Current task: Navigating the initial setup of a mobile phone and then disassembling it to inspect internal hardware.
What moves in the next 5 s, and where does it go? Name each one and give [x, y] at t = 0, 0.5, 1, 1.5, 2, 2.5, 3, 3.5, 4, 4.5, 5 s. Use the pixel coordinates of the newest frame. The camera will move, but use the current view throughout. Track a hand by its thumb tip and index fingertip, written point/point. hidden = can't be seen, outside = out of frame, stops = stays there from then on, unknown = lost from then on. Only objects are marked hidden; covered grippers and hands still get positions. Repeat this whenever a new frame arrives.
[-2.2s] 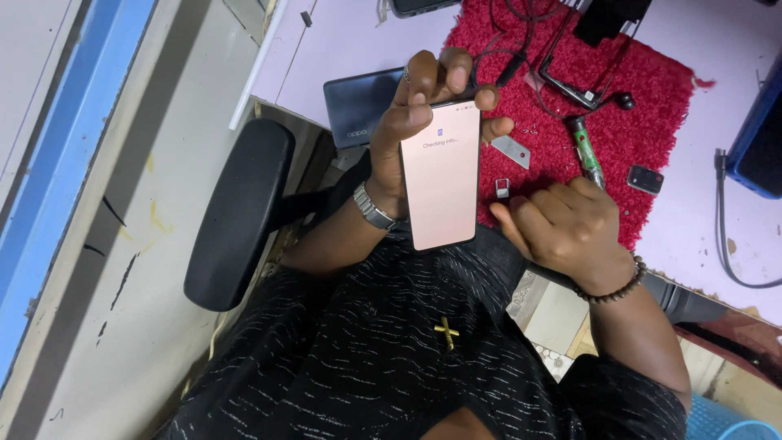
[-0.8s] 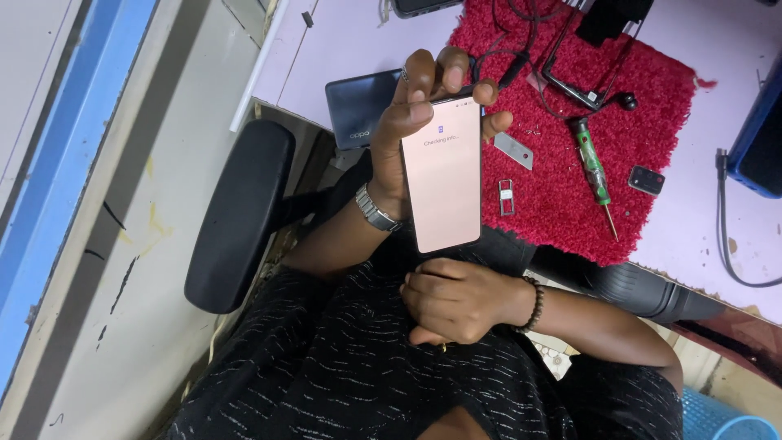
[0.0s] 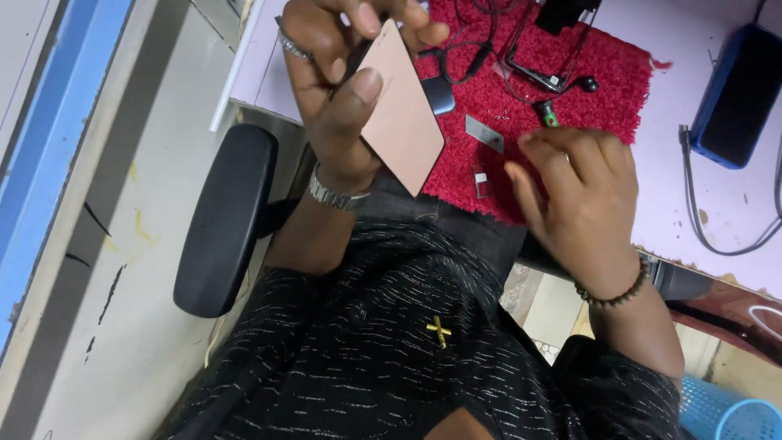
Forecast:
smartphone with lit pinkish screen: [401, 110] [406, 111] [445, 92] [529, 132] [500, 126] [506, 125] [479, 146] [474, 139] [449, 119] [446, 100] [511, 77]
left hand: [376, 74]/[343, 68] [396, 41]/[372, 41] [488, 36]/[449, 49] [580, 109]/[536, 113] [529, 173]/[494, 121] [566, 160]/[512, 122] [507, 146]/[516, 122] [490, 155]/[492, 136] [450, 143]/[428, 109] [435, 122]/[431, 3] [533, 60]/[509, 26]
right hand: [503, 166]/[523, 147] [470, 174]/[490, 158] [511, 135]/[515, 130] [533, 143]/[530, 137] [511, 170]/[518, 160] [504, 167]/[516, 152] [502, 167]/[499, 143] [485, 171]/[485, 147] [437, 198]/[472, 82] [429, 193]/[434, 81] [461, 170]/[464, 129]

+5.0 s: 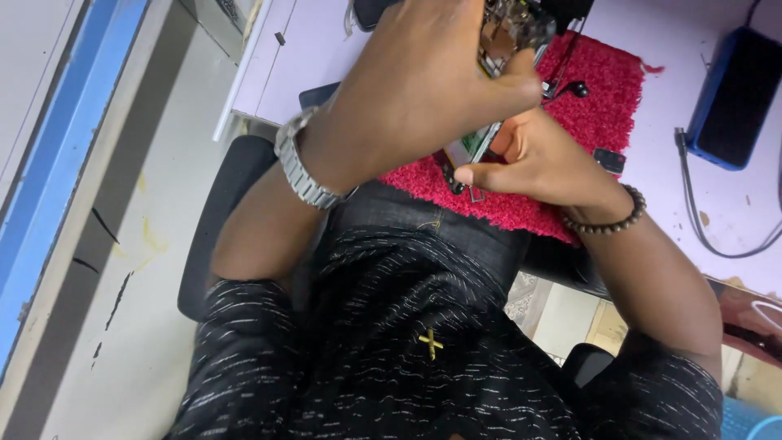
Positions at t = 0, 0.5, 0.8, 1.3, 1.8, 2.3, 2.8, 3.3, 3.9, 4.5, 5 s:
smartphone with lit pinkish screen: [495, 86] [417, 79] [372, 51] [396, 66] [405, 70] [409, 52] [433, 226] [431, 202] [437, 195] [431, 199] [428, 195]
left hand: [513, 68]/[487, 37] [389, 58]/outside outside [378, 4]/outside [407, 77]/outside outside [375, 179]/[443, 142] [377, 169]/[438, 134] [380, 161]/[469, 95] [375, 168]/[458, 77] [374, 167]/[452, 92]
right hand: [453, 177]/[455, 137] [416, 161]/[437, 71] [433, 77]/[399, 71] [399, 142]/[382, 85] [405, 166]/[407, 117] [421, 166]/[428, 70] [467, 315]/[445, 237] [447, 274]/[430, 193] [435, 252]/[423, 202] [435, 253]/[424, 199] [434, 250]/[422, 191]

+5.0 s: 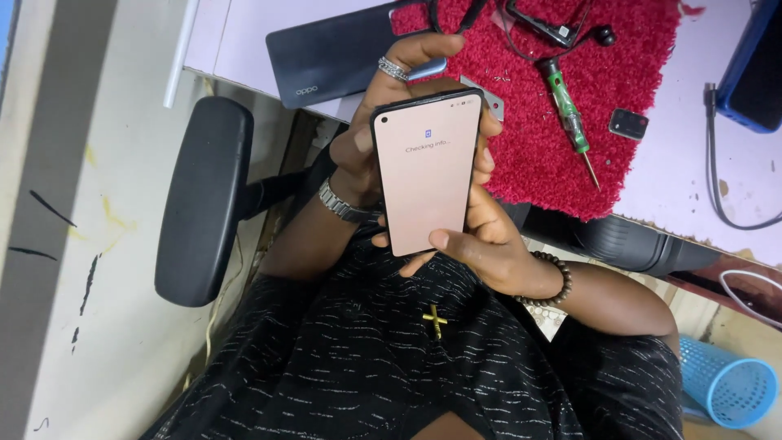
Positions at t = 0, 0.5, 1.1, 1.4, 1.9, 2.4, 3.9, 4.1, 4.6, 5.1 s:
smartphone with lit pinkish screen: [428, 174] [418, 144] [429, 155] [427, 161] [429, 165] [429, 163] [434, 152] [435, 152] [462, 190] [415, 121]
left hand: [362, 146]/[457, 46] [350, 101]/outside [363, 105]/[426, 55] [363, 110]/[427, 65] [362, 121]/[426, 70] [364, 122]/[428, 68] [370, 113]/outside [367, 111]/[430, 43] [424, 149]/[459, 94] [365, 82]/[396, 31]
right hand: [433, 235]/[419, 165] [515, 212]/[503, 164] [516, 146]/[536, 138] [517, 146]/[535, 138] [516, 147]/[535, 139] [515, 147]/[533, 139] [442, 255]/[516, 221] [441, 253]/[513, 216] [393, 302]/[415, 284] [417, 221]/[428, 198]

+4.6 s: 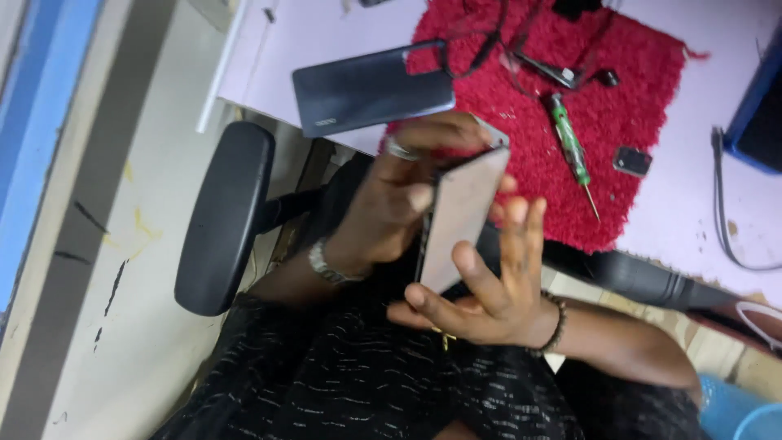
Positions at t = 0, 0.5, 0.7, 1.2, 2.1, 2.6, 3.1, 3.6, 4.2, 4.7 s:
smartphone with lit pinkish screen: [459, 220] [418, 153] [418, 155] [412, 164] [410, 161] [484, 194] [496, 214] [487, 232] [492, 226] [493, 224]
left hand: [420, 182]/[455, 134] [371, 118]/[402, 73] [373, 115]/[411, 67] [361, 127]/[396, 93] [357, 126]/[394, 94] [426, 127]/[477, 88] [457, 150]/[504, 131] [444, 174]/[493, 168] [463, 155]/[503, 149] [459, 161]/[506, 151]
right hand: [392, 325]/[412, 309] [420, 246]/[430, 226] [415, 248]/[465, 191] [411, 253]/[445, 188] [408, 245]/[436, 186] [460, 304]/[519, 229] [471, 306]/[514, 248] [467, 308]/[501, 265] [477, 312]/[506, 261] [465, 295]/[480, 266]

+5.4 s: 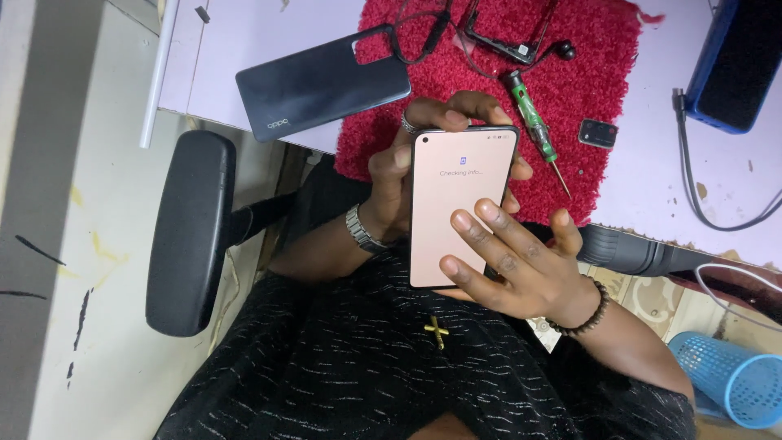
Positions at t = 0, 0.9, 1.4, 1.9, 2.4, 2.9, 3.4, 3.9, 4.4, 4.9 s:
smartphone with lit pinkish screen: [458, 208] [427, 165] stops
left hand: [409, 147]/[457, 131] [371, 91]/[422, 67] [360, 96]/[411, 73] [358, 95]/[409, 73] [359, 96]/[408, 74] [364, 99]/[410, 76] [360, 96]/[411, 77] [354, 101]/[410, 75] stops
right hand: [443, 287]/[444, 250] [453, 216]/[420, 201] [453, 218]/[416, 206] [447, 220]/[415, 204] [448, 219]/[415, 205] [424, 247]/[415, 204] [415, 261]/[416, 204] [419, 258]/[416, 203] [442, 222]/[416, 204] [426, 248]/[417, 204]

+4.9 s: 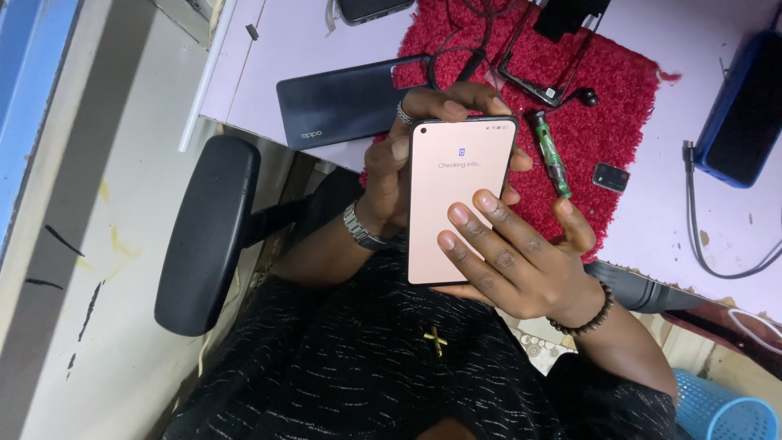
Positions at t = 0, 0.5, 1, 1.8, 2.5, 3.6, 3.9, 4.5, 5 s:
right hand: [448, 276]/[443, 234] [439, 283]/[443, 234] [468, 249]/[442, 235] [459, 261]/[443, 233] [438, 287]/[444, 234] [441, 285]/[446, 232] [438, 285]/[444, 233] stops

